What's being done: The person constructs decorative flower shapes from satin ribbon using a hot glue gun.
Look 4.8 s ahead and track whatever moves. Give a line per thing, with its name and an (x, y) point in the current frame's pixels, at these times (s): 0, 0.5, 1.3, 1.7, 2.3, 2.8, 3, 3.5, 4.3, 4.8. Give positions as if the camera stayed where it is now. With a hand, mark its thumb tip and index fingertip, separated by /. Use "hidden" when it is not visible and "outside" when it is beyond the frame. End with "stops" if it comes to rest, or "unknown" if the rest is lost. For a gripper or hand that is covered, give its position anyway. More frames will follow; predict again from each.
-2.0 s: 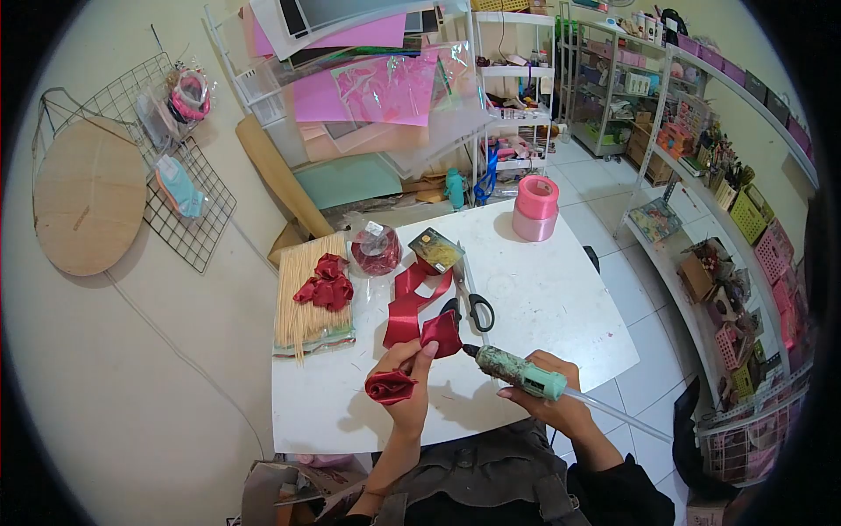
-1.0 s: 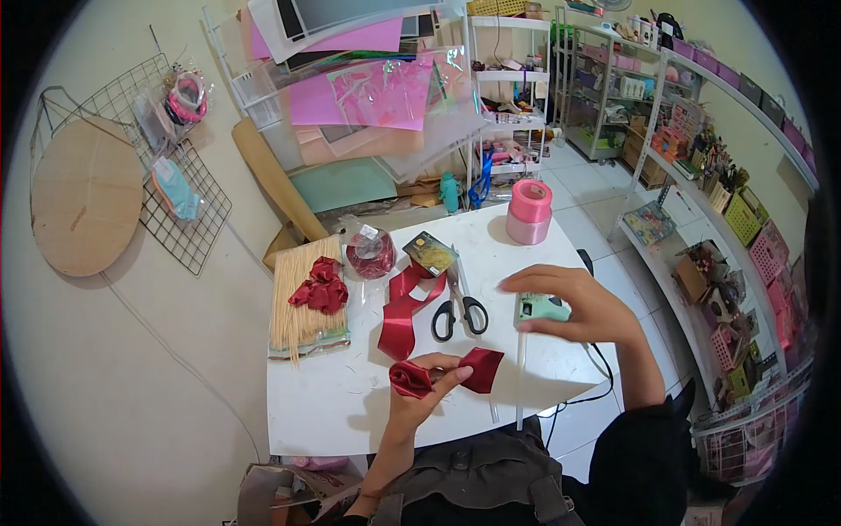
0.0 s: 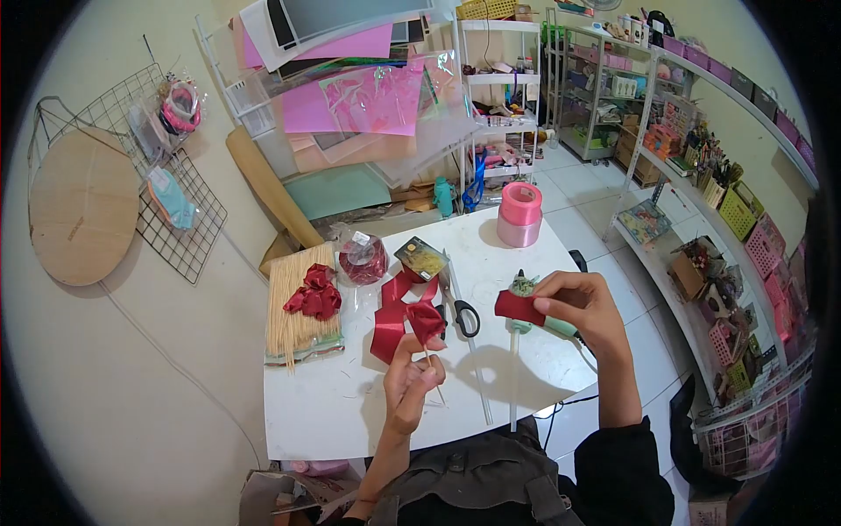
red ribbon rose on a skewer: (424, 322) (439, 397) (452, 419) (452, 418) (453, 413) (460, 412) (462, 412) (468, 414) (474, 419) (482, 415)
red satin ribbon petal: (519, 308) (483, 363) (466, 394) (464, 394) (467, 394) (472, 397) (476, 398) (483, 401) (495, 407) hidden
left hand: (432, 374)/(429, 341) (445, 386)/(457, 387) (470, 410)/(454, 388) (470, 417)/(456, 395) (454, 407)/(455, 383) (463, 416)/(454, 375) (463, 410)/(463, 394) (460, 410)/(469, 394) (463, 420)/(472, 410) (463, 415)/(464, 405)
right hand: (535, 308)/(533, 306) (509, 373)/(518, 372) (484, 416)/(493, 410) (495, 412)/(488, 401) (496, 415)/(483, 394) (482, 431)/(489, 392) (479, 434)/(498, 392) (476, 437)/(501, 367) (482, 437)/(497, 402) (487, 420)/(500, 397)

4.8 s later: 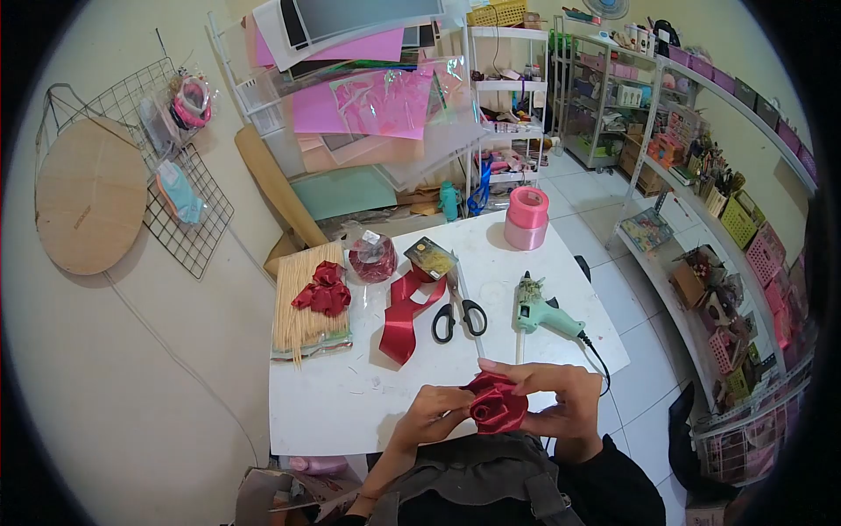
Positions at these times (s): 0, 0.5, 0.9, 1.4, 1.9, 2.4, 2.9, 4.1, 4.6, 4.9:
red ribbon rose on a skewer: (493, 408) (500, 413) (503, 414) (502, 418) (498, 413) (496, 407) (506, 409) (502, 407) (489, 423) (489, 426)
left hand: (472, 409)/(474, 399) (474, 414)/(482, 399) (470, 414)/(478, 403) (462, 418)/(477, 404) (455, 415)/(474, 400) (458, 412)/(472, 398) (456, 412)/(471, 398) (448, 409)/(467, 395) (454, 404)/(467, 397) (454, 405)/(467, 395)
right hand: (499, 411)/(512, 387) (502, 424)/(513, 367) (513, 421)/(507, 369) (519, 428)/(497, 382) (498, 425)/(493, 384) (495, 424)/(486, 372) (500, 426)/(497, 378) (500, 421)/(491, 338) (485, 438)/(480, 355) (480, 438)/(494, 354)

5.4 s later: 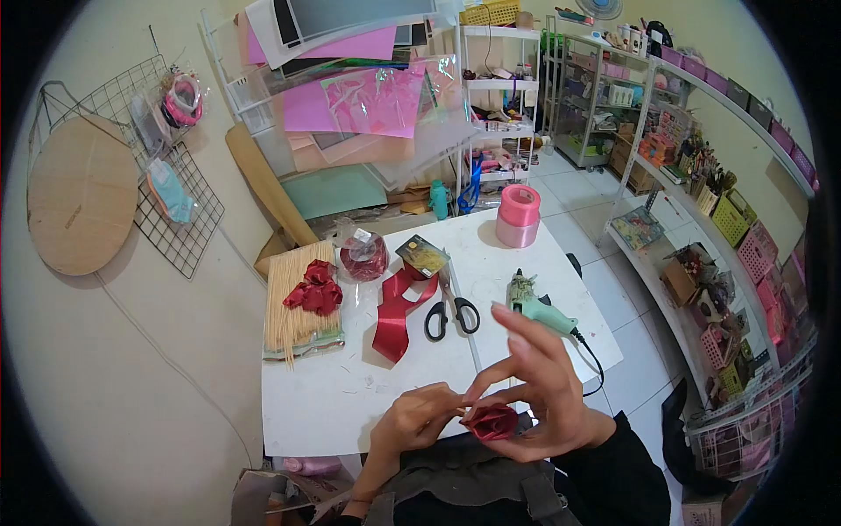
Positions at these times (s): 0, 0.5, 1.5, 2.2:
red ribbon rose on a skewer: (491, 421) (498, 406) (463, 433) (453, 393)
left hand: (454, 408)/(463, 396) (468, 417)/(459, 397) (454, 425)/(438, 417) (440, 392)/(427, 389)
right hand: (478, 431)/(505, 340) (490, 413)/(525, 306) (466, 437)/(455, 409) (446, 402)/(463, 317)

